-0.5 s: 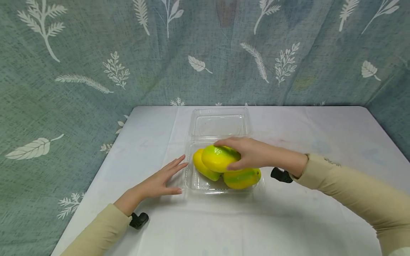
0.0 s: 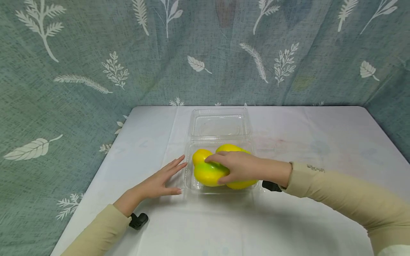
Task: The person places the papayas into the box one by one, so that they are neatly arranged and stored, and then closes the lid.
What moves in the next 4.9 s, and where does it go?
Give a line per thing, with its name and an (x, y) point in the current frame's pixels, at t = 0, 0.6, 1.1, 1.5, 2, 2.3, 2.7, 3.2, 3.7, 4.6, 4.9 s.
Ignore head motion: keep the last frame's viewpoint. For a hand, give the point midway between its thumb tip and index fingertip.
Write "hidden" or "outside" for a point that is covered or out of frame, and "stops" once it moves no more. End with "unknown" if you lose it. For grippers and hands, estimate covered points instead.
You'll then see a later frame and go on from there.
yellow-green papaya: (213, 173) (208, 176) stops
right hand: (204, 172) (202, 177) (200, 179) (198, 180) (199, 180) (200, 182) (201, 179) (209, 163) (204, 147) (193, 147) (192, 147)

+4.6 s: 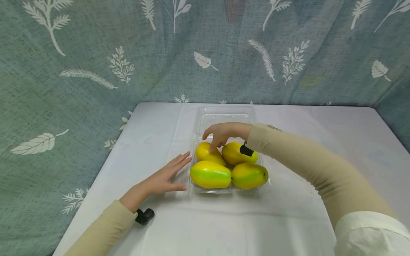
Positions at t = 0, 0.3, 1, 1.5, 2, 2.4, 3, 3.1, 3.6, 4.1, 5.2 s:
right hand: (198, 145) (198, 145) (196, 151) (194, 154) (193, 152) (190, 148) (187, 148) (188, 148) (192, 151) (201, 147) (207, 141)

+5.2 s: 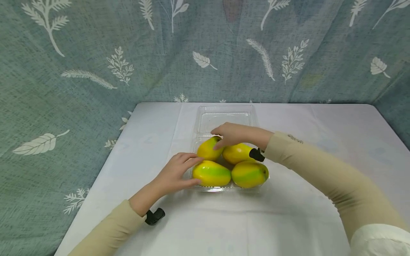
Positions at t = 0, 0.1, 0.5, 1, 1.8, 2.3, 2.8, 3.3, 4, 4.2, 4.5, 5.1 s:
yellow-green papaya: (211, 174) (211, 174) (213, 174) (214, 174) (215, 173) (217, 170) (220, 173) (220, 173) (218, 175) (216, 176) stops
left hand: (195, 171) (199, 172) (202, 173) (206, 174) (204, 173) (204, 169) (207, 172) (216, 172) (213, 174) (212, 171) (202, 147) (194, 151)
right hand: (205, 141) (208, 138) (238, 132) (257, 143) (254, 156) unknown

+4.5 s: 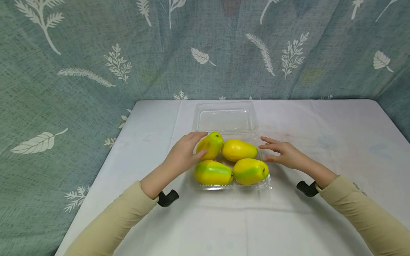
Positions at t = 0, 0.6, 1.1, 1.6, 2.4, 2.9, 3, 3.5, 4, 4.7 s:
left hand: (201, 145) (193, 148) (187, 159) (187, 161) (187, 162) (189, 163) (191, 165) (203, 172) stops
right hand: (253, 154) (247, 144) (235, 148) (234, 149) (241, 147) (246, 166) (246, 168) (245, 168) (246, 166) (248, 161)

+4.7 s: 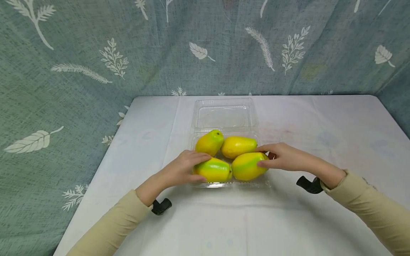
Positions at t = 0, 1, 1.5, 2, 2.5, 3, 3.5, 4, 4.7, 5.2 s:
clear plastic clamshell box: (226, 144) (226, 144) (226, 144) (226, 144) (226, 145) (226, 145) (227, 141) (226, 145) (227, 156) (228, 158)
left hand: (201, 169) (198, 168) (193, 161) (183, 124) (186, 123) (186, 120) (180, 101) (171, 100) (170, 141) (176, 170)
right hand: (247, 159) (245, 167) (251, 152) (258, 114) (248, 117) (248, 116) (254, 97) (264, 100) (268, 144) (262, 172)

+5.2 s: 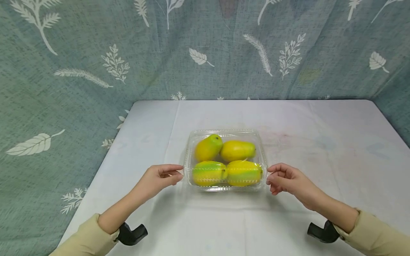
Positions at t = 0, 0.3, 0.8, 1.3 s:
left hand: (175, 172) (178, 176) (180, 183) (184, 185)

